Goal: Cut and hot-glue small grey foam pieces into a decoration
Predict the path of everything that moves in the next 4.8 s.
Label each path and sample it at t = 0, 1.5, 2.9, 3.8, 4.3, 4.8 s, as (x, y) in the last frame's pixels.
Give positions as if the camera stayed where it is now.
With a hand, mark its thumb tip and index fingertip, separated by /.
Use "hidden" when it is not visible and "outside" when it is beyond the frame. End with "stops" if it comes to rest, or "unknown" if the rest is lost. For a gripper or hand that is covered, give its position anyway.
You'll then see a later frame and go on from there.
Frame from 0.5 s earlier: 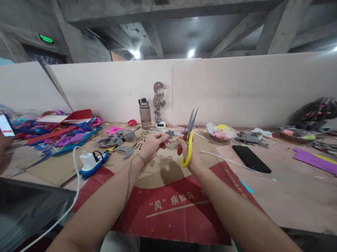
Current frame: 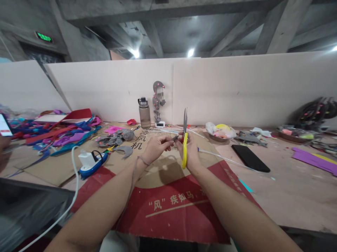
scissors with yellow and red handles: (185, 139) (168, 160) (170, 162) stops
small grey and teal foam star: (175, 139) (161, 134) (169, 140) (172, 137) (167, 136) (171, 139)
long grey string: (133, 178) (124, 176) (130, 174) (130, 175) (126, 175) (127, 175)
left hand: (174, 142)/(172, 147) (165, 137)/(162, 138) (173, 143)/(170, 138) (170, 136)/(172, 137) (167, 134)/(166, 139) (172, 137)/(171, 145)
right hand: (173, 139)/(180, 134) (167, 164)/(171, 155) (170, 142)/(173, 145) (173, 137)/(173, 139) (171, 140)/(168, 139) (173, 139)/(171, 140)

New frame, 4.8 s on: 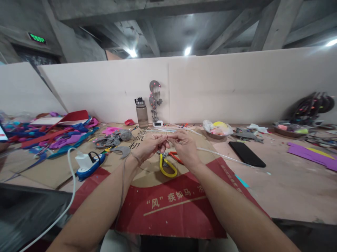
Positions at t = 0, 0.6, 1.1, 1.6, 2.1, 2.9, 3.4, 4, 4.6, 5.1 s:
small grey and teal foam star: (167, 138) (163, 136) (161, 134) (160, 131) (162, 137) (160, 131) stops
left hand: (168, 136)/(168, 144) (163, 132)/(165, 133) (164, 132)/(160, 134) (163, 131)/(161, 133) (165, 136)/(160, 138) (160, 128)/(159, 132) (162, 132)/(160, 135) (161, 130)/(160, 134) (161, 136)/(160, 139) (162, 135)/(162, 135)
right hand: (169, 138)/(167, 138) (161, 147)/(155, 136) (169, 150)/(161, 134) (168, 151)/(162, 133) (171, 150)/(162, 138) (165, 152)/(163, 132) (170, 150)/(163, 134) (165, 151)/(162, 131) (172, 149)/(160, 134) (168, 149)/(161, 132)

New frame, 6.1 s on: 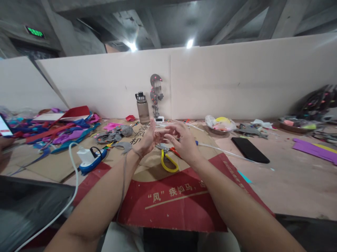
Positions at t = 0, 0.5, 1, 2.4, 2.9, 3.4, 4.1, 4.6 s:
scissors with yellow and red handles: (168, 157) (168, 157) (168, 157) (175, 135) (165, 148) (161, 159) stops
small grey and teal foam star: hidden hidden hidden (161, 141) (149, 117) (161, 131) (168, 137) (163, 133)
long grey string: (125, 172) (122, 172) (121, 171) (120, 171) (109, 161) (117, 164) (123, 170) (120, 168)
left hand: (153, 119)/(175, 134) (145, 116)/(171, 125) (155, 121)/(160, 126) (163, 147)/(162, 145) (151, 119)/(147, 123) (163, 134)/(159, 139) (168, 141)/(166, 144) (165, 137)/(162, 140)
right hand: (165, 135)/(164, 132) (169, 132)/(164, 144) (165, 134)/(159, 145) (172, 134)/(171, 136) (165, 150)/(165, 146) (168, 136)/(167, 138) (171, 141)/(171, 142) (162, 143)/(162, 142)

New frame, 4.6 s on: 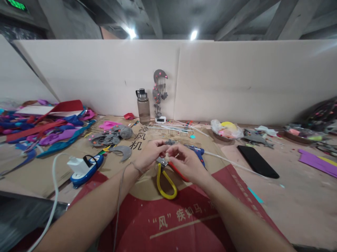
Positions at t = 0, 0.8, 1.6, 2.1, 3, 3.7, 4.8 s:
small grey and teal foam star: (170, 143) (175, 149) (174, 146) (175, 150) (171, 143) (174, 148) (169, 144)
long grey string: (121, 186) (126, 189) (124, 189) (127, 190) (122, 187) (125, 188) (121, 186)
left hand: (172, 148)/(168, 150) (175, 152)/(173, 157) (175, 149)/(170, 154) (176, 153)/(171, 158) (173, 147)/(170, 152) (177, 153)/(173, 158) (169, 143)/(169, 139)
right hand: (170, 157)/(169, 155) (182, 151)/(180, 153) (180, 147)/(178, 147) (180, 153)/(181, 155) (182, 149)/(176, 150) (180, 152)/(179, 155) (180, 149)/(176, 149)

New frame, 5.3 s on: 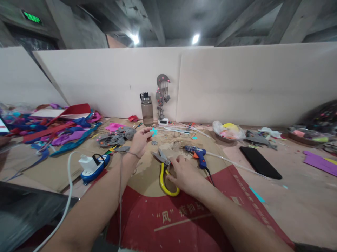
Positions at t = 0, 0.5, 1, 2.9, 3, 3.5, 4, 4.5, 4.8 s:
scissors with yellow and red handles: (166, 170) (161, 180) (162, 178) (186, 191) stops
small grey and teal foam star: (154, 132) (147, 129) (154, 134) (160, 142) (159, 141) (162, 177) (162, 141) (171, 146) (174, 151)
long grey string: (121, 178) (115, 177) (121, 179) (123, 172) (121, 172) (116, 175) (166, 182) (163, 188) (162, 189)
left hand: (155, 132)/(152, 130) (148, 129)/(145, 127) (156, 134)/(152, 133) (163, 144)/(163, 143) (162, 142)/(161, 141) (159, 175)/(165, 172) (164, 142)/(164, 140) (173, 148)/(175, 142) (174, 143)/(181, 146)
right hand: (168, 177)/(169, 162) (165, 191)/(161, 169) (168, 188)/(162, 171) (159, 137)/(165, 141) (167, 135)/(172, 138) (188, 131)/(192, 135) (200, 130)/(198, 132) (176, 139)/(177, 142) (183, 136)/(182, 139)

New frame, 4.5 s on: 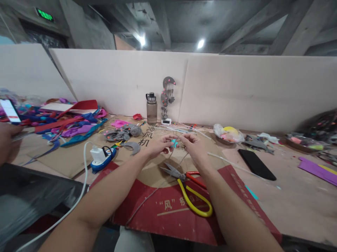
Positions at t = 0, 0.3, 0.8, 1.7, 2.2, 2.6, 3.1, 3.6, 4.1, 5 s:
small grey and teal foam star: (174, 143) (177, 147) (175, 148) (172, 139) (173, 142) (171, 141) (174, 144) (173, 144) (173, 140) (163, 133)
long grey string: (166, 179) (164, 181) (165, 182) (162, 190) stops
left hand: (176, 145)/(178, 140) (178, 140)/(183, 144) (179, 150)/(180, 146) (175, 142)/(177, 138) (176, 146)/(179, 141) (175, 144)/(174, 142) (178, 145)/(176, 146) (177, 146)/(175, 147) (176, 141)/(174, 143) (166, 133)/(163, 133)
right hand: (180, 136)/(180, 140) (186, 134)/(185, 137) (193, 132)/(191, 135) (174, 143)/(175, 138) (180, 139)/(180, 142) (172, 146)/(174, 138) (179, 142)/(178, 146) (178, 143)/(179, 146) (179, 141)/(179, 144) (178, 144)/(178, 152)

